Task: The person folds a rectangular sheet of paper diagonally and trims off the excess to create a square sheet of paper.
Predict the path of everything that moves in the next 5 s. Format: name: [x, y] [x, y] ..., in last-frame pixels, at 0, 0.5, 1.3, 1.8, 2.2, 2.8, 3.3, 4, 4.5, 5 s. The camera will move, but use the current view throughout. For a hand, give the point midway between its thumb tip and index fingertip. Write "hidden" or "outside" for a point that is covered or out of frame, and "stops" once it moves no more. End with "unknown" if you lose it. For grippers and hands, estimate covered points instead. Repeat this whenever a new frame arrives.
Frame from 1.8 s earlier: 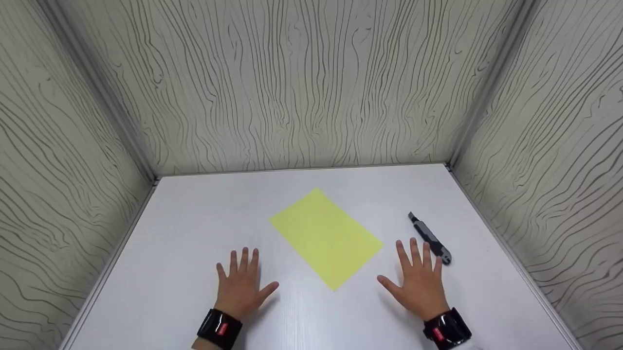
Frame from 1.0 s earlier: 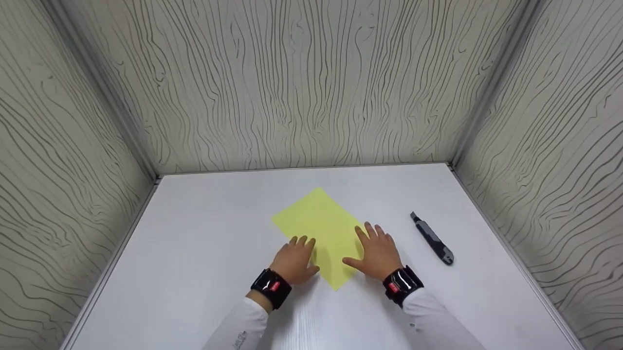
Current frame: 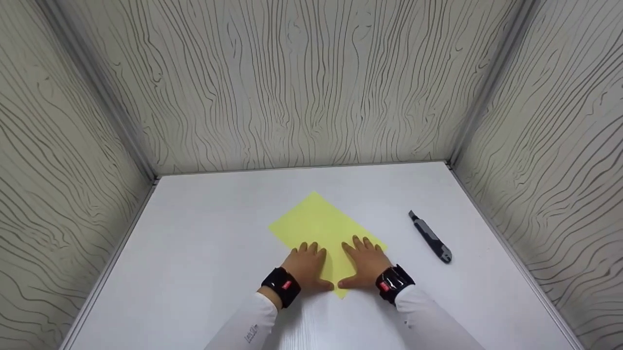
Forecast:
left hand: [336, 276] [334, 279] [317, 271] [315, 265] [312, 267] [317, 263] [328, 255] [339, 263] stops
right hand: [348, 272] [350, 274] [353, 276] [359, 276] [365, 273] [376, 266] [370, 266] [369, 260] [366, 265] [360, 275]

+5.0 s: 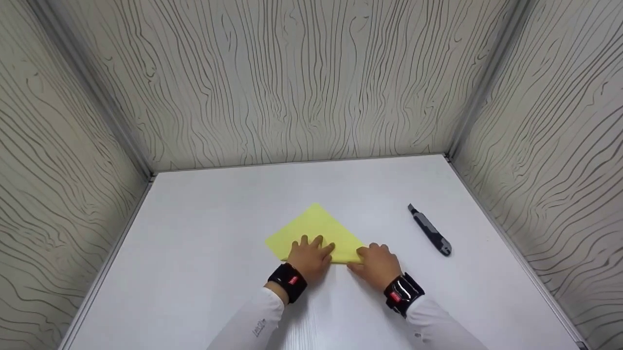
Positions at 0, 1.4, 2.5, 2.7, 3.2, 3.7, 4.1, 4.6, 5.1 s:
right hand: [361, 269] [361, 279] [356, 277] [352, 279] [352, 279] [353, 279] [352, 278] [349, 273] [343, 278]

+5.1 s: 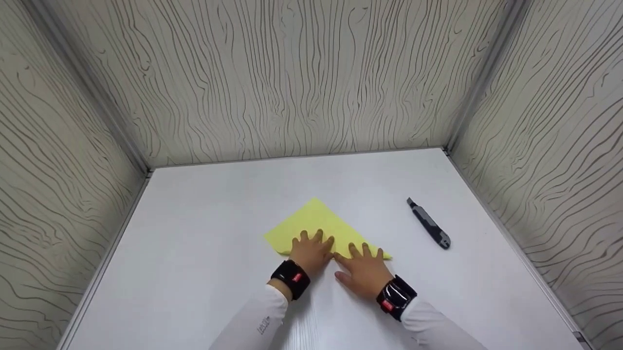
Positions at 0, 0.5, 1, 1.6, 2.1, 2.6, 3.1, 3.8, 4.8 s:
left hand: [340, 254] [339, 254] [337, 253] [332, 257] [331, 269] [340, 273] [341, 275] [340, 274] [329, 255]
right hand: [343, 271] [344, 273] [346, 276] [345, 276] [345, 275] [345, 275] [348, 269] [361, 276] [362, 267]

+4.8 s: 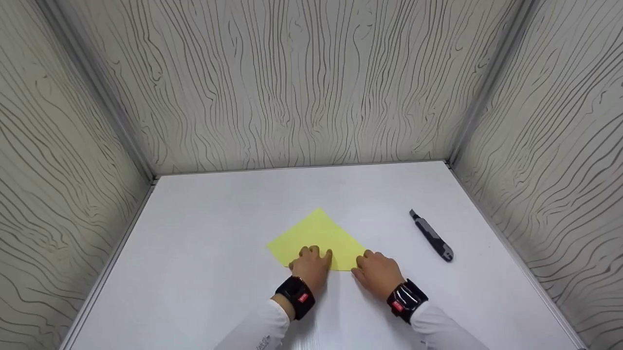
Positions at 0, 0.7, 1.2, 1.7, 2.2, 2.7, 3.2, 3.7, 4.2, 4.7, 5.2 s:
yellow sheet of paper: [324, 245] [324, 245] [324, 245] [324, 245] [325, 245] [327, 245] [330, 246] [333, 251] [339, 255] [343, 260] [345, 262]
left hand: [332, 265] [334, 267] [333, 266] [334, 266] [335, 265] [337, 264] [339, 267] [341, 267] [345, 272] [350, 278] [351, 277]
right hand: [365, 278] [361, 266] [375, 269] [371, 278] [370, 290] [371, 289] [370, 294] [367, 305] [369, 288] [363, 267] [363, 263]

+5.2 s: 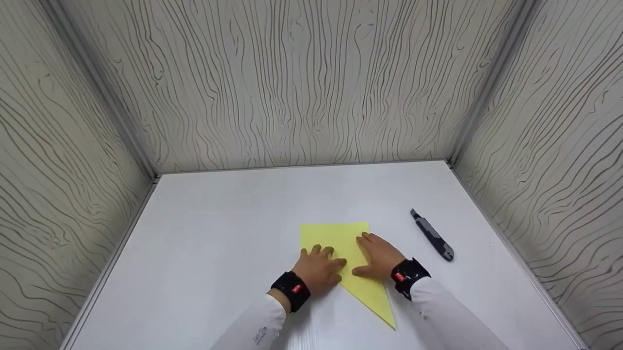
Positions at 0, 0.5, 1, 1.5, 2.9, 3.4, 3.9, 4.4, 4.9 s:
yellow sheet of paper: [346, 261] [346, 260] [346, 260] [348, 260] [351, 252] [349, 244] [348, 243] [349, 246] [354, 251]
left hand: [351, 276] [320, 256] [321, 255] [317, 246] [329, 240] [326, 237] [321, 238] stops
right hand: [364, 262] [364, 264] [363, 266] [363, 261] [368, 246] [373, 239] stops

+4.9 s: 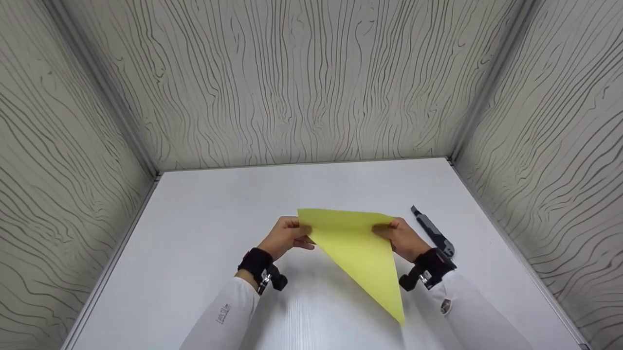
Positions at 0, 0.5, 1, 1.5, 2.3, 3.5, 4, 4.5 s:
yellow sheet of paper: [355, 247] [358, 256] [355, 258] [353, 257] [353, 260] [357, 265] [359, 267] [359, 269]
left hand: [323, 238] [321, 237] [324, 238] [324, 237] [330, 241] [336, 245] [342, 250] [346, 253]
right hand: [374, 236] [379, 241] [378, 244] [380, 246] [370, 253] [361, 249] [356, 251] [352, 254]

